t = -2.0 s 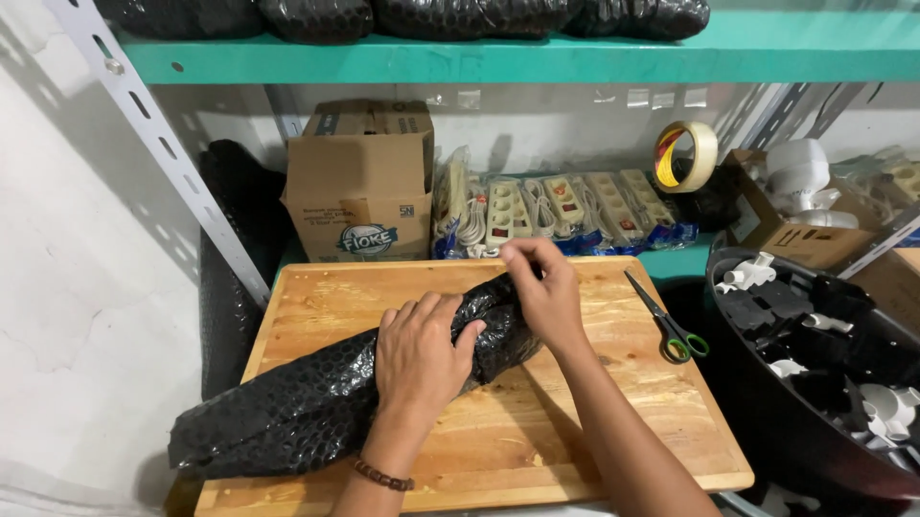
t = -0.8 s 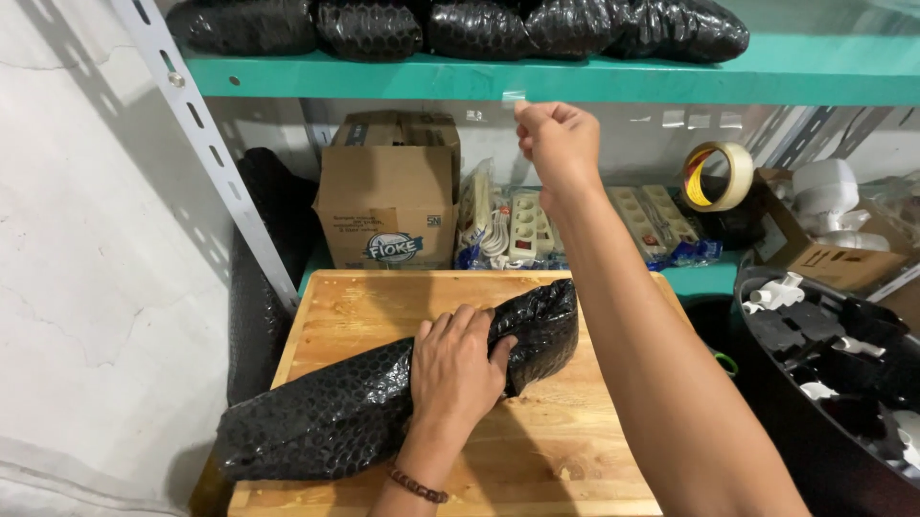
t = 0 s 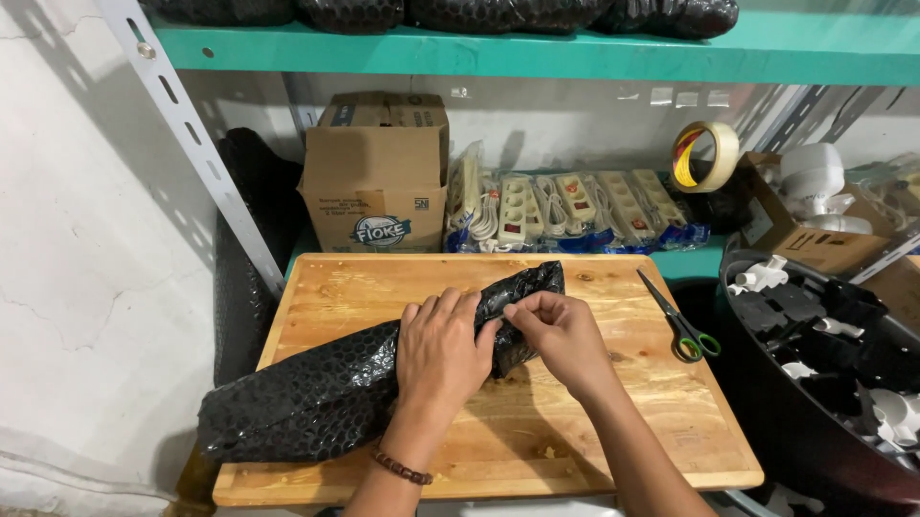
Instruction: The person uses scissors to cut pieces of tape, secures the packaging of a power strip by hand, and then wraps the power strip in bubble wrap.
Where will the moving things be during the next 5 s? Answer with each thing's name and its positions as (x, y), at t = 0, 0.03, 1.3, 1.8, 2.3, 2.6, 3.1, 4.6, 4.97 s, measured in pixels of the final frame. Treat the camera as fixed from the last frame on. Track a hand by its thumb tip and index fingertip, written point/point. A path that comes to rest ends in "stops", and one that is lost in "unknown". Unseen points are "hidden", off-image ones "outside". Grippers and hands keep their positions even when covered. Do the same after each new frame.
black bubble-wrapped package: (382, 373) (382, 373) (382, 375) (383, 375) (384, 373) (382, 372) (382, 364) (488, 329) (471, 330)
left hand: (498, 322)/(477, 295) (498, 322)/(477, 295) (494, 324)/(477, 297) (494, 326)/(480, 298) (491, 327)/(478, 294) (487, 326)/(475, 292) (488, 326)/(476, 291) (509, 387)/(468, 313) (427, 382)/(442, 314)
right hand: (508, 314)/(506, 320) (507, 314)/(506, 320) (504, 323)/(520, 304) (501, 335)/(493, 298) (493, 342)/(488, 286) (490, 330)/(492, 278) (510, 343)/(525, 284) (538, 341)/(538, 349) (554, 309)/(544, 301)

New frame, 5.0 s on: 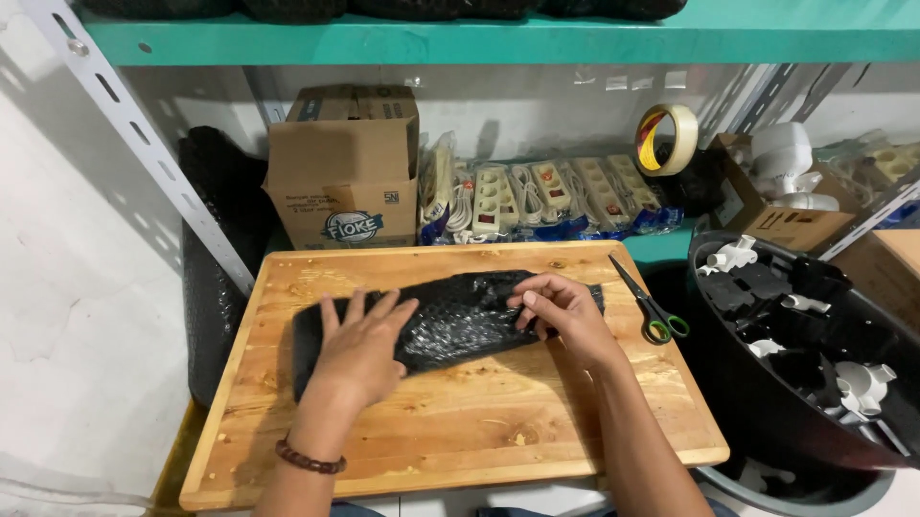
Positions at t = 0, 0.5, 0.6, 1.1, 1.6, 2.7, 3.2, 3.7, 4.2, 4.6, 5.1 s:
black bubble-wrapped package: (443, 322) (428, 321) (430, 320) (427, 324) (426, 326) (427, 326) (428, 326) (428, 325) (424, 325) stops
left hand: (399, 375)/(413, 307) (462, 342)/(466, 305) (466, 349)/(466, 313) (464, 346)/(457, 328) (461, 344)/(455, 333) (456, 342)/(453, 329) (455, 341)/(452, 330) (465, 347)/(455, 331) (466, 339)/(458, 340) (468, 343)/(457, 329) (478, 355)/(484, 357)
right hand: (525, 298)/(516, 290) (499, 317)/(501, 309) (505, 314)/(513, 325) (545, 283)/(541, 285) (529, 341)/(519, 322) (585, 286)/(576, 289) (552, 296)/(570, 287) (576, 299)/(586, 278) (524, 317)/(518, 329) (525, 351)/(525, 337) (524, 347)/(530, 343)

